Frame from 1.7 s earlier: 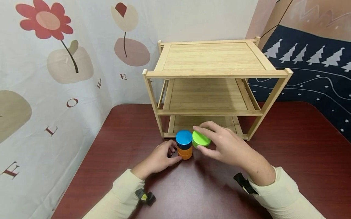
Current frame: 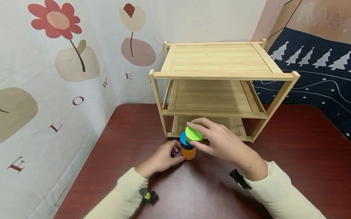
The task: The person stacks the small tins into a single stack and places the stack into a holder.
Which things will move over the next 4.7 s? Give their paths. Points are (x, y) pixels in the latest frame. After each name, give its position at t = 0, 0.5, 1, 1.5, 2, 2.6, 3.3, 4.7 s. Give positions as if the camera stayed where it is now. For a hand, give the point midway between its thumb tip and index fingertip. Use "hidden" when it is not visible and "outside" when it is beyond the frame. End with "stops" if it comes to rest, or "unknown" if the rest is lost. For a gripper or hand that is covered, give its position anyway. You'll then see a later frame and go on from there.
right hand: (184, 134) (180, 133) (178, 134) (178, 134) (178, 134) (179, 132) (193, 128) (194, 137)

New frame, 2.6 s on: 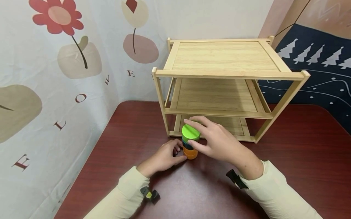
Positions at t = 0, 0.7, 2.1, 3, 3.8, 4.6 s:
left hand: (180, 153) (180, 153) (180, 153) (180, 153) (181, 153) (178, 141)
right hand: (182, 132) (196, 128) (196, 137) (192, 147) (189, 151) (188, 151)

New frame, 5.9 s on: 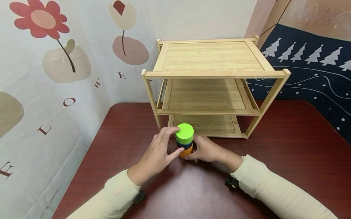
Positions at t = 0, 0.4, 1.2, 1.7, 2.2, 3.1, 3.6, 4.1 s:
green tin: (185, 133) (184, 135) (186, 132) (185, 131) (186, 131) (188, 127) (190, 124) (193, 117)
blue tin: (185, 146) (186, 148) (189, 146) (190, 145) (191, 144) (194, 141) (195, 138) (196, 133)
orange tin: (187, 151) (188, 152) (190, 152) (191, 151) (192, 150) (195, 147) (196, 144) (199, 140)
orange tin: (186, 156) (187, 157) (189, 157) (190, 156) (191, 155) (195, 151) (196, 148) (198, 145)
left hand: (176, 140) (178, 141) (180, 138) (180, 137) (181, 137) (183, 134) (185, 130) (187, 123)
right hand: (179, 152) (180, 155) (183, 154) (184, 153) (184, 152) (186, 148) (188, 146) (191, 143)

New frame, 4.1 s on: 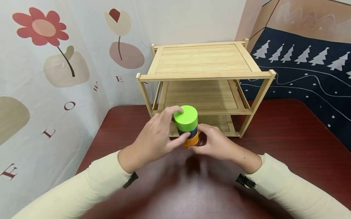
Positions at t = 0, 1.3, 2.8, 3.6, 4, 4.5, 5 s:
green tin: (186, 117) (187, 100) (192, 55) (202, 16) (202, 10) (204, 9) hidden
blue tin: (189, 132) (191, 118) (194, 81) (201, 47) (201, 38) (203, 34) hidden
orange tin: (192, 139) (193, 128) (194, 98) (201, 68) (202, 60) (203, 55) hidden
orange tin: (191, 144) (192, 137) (194, 111) (199, 87) (200, 78) (202, 70) hidden
left hand: (180, 123) (181, 107) (185, 59) (197, 22) (197, 16) (202, 19) unknown
right hand: (185, 142) (186, 132) (188, 105) (192, 78) (194, 69) (195, 63) unknown

